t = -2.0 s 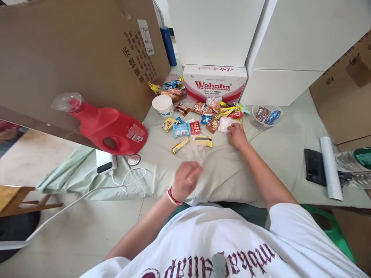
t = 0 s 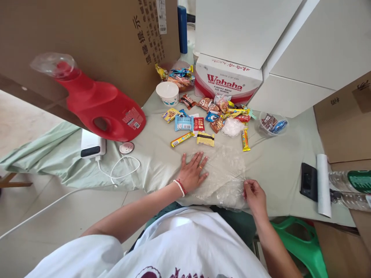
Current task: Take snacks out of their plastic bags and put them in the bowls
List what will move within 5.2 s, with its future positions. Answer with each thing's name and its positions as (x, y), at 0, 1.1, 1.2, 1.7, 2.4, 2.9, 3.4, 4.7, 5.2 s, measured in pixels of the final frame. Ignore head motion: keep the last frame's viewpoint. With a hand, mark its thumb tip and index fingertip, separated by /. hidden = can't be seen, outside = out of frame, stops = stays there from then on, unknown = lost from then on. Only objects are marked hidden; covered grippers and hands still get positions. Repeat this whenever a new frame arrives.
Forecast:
clear plastic wrap sheet: (223, 178) (219, 175) (219, 175) (221, 179) (216, 176) (216, 178) (214, 176) (208, 160) (212, 164)
blue and brown snack packets: (215, 121) (212, 118) (212, 118) (219, 135) (214, 167) (214, 167) (216, 167) (212, 161) (213, 163)
left hand: (208, 173)/(209, 159) (207, 175)/(206, 159) (207, 175)/(206, 159) (207, 175)/(207, 159) (206, 174)/(207, 158) (206, 174)/(205, 156) (184, 185)/(200, 174) (213, 171)/(221, 167) (197, 158)/(192, 158)

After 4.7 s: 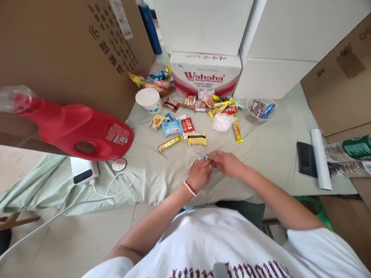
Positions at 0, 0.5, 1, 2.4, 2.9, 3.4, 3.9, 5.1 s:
clear plastic wrap sheet: (202, 158) (207, 161) (216, 159) (271, 88) (262, 99) (262, 99) hidden hidden
blue and brown snack packets: (207, 158) (209, 159) (213, 157) (271, 88) (262, 99) stops
white paper bowl: (149, 100) (149, 100) (149, 100) (149, 100) (149, 100) (145, 98) (197, 122) (211, 149)
left hand: (209, 168)/(217, 162) (192, 158)/(187, 159) (209, 168)/(215, 158) (179, 184)/(187, 173) (163, 166)/(166, 157) (164, 108)/(155, 100) (196, 136)/(199, 138) (198, 158)/(210, 160)
right hand: (215, 159)/(209, 156) (208, 165)/(208, 167) (222, 170)/(212, 169) (281, 77)/(277, 81) (286, 76)/(282, 84) (289, 185)/(288, 186) (276, 163)/(275, 157) (235, 114)/(240, 104)

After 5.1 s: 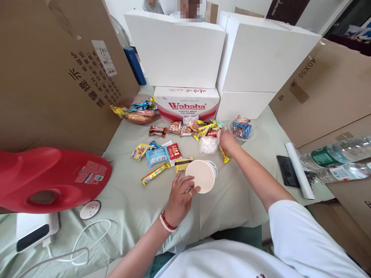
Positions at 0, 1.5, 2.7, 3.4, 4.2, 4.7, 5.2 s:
white paper bowl: (201, 176) hidden hidden hidden (139, 100) stops
pink bowl of snacks: (141, 111) (141, 111) (142, 125) (157, 134) stops
clear plastic wrap sheet: hidden hidden hidden hidden hidden (225, 139) (218, 167)
long yellow snack bar: (156, 173) (156, 173) (156, 173) (156, 173) (176, 166) (183, 167) (183, 167)
small yellow snack packet: (140, 151) (140, 151) (140, 151) (140, 151) (166, 157) (173, 162) (173, 162)
right hand: (221, 137)/(224, 127) (265, 154)/(260, 155) (260, 193)/(257, 194) (261, 191)/(257, 193) (216, 142)/(218, 138) (228, 147)/(229, 148) (224, 170)/(225, 171)

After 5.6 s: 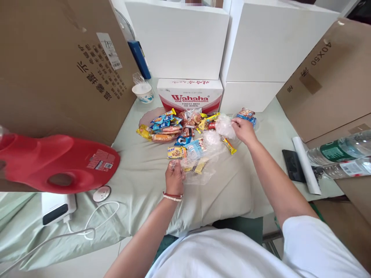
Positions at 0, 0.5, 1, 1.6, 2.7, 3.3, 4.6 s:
clear plastic wrap sheet: (206, 158) (206, 188) (202, 189) (212, 189) (215, 194) (212, 197) (202, 205)
light blue snack packet: (195, 148) (195, 148) (195, 148) (195, 148) (195, 148) (194, 149) (209, 190)
left hand: (181, 160)/(179, 167) (194, 180)/(194, 171) (180, 185)/(180, 175) (193, 194)/(185, 196) (195, 185)/(197, 177) (200, 203)/(199, 185) (180, 210)/(192, 194)
right hand: (233, 124)/(231, 124) (208, 171)/(208, 170) (214, 178)/(219, 179) (227, 183)/(231, 184) unknown

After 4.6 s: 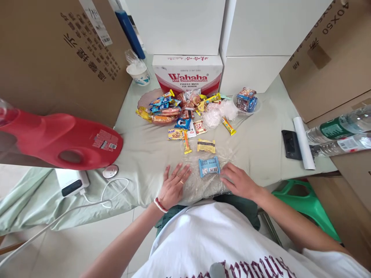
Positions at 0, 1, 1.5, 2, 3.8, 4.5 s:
clear plastic wrap sheet: (203, 179) (211, 164) (203, 161) (209, 162) (239, 102) hidden
light blue snack packet: (209, 166) (209, 166) (203, 160) (207, 161) (238, 103) hidden
left hand: (183, 183)/(192, 169) (169, 155)/(169, 150) (195, 167)/(198, 164) (200, 160)/(203, 161) (176, 180)/(182, 175) (168, 181)/(170, 176)
right hand: (220, 181)/(215, 173) (215, 147)/(216, 134) (207, 171)/(201, 166) (204, 169)/(199, 168) (243, 93)/(243, 90) (223, 104)/(221, 104)

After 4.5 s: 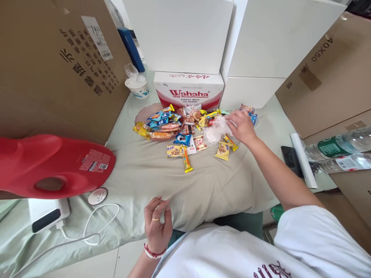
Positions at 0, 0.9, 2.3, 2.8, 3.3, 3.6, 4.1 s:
clear plastic wrap sheet: (220, 127) (212, 180) (211, 179) (218, 177) (215, 172) (211, 184) (209, 186)
left hand: (167, 207)/(169, 201) (203, 184)/(198, 178) (190, 188)/(187, 190) (220, 191)/(213, 184) (215, 182)/(212, 183) (195, 174)/(195, 177) (181, 194)/(186, 187)
right hand: (226, 122)/(224, 121) (218, 169)/(219, 172) (233, 169)/(232, 167) (226, 163)/(226, 163) (216, 177)/(217, 177) (223, 175)/(225, 175) (227, 176)/(229, 177)

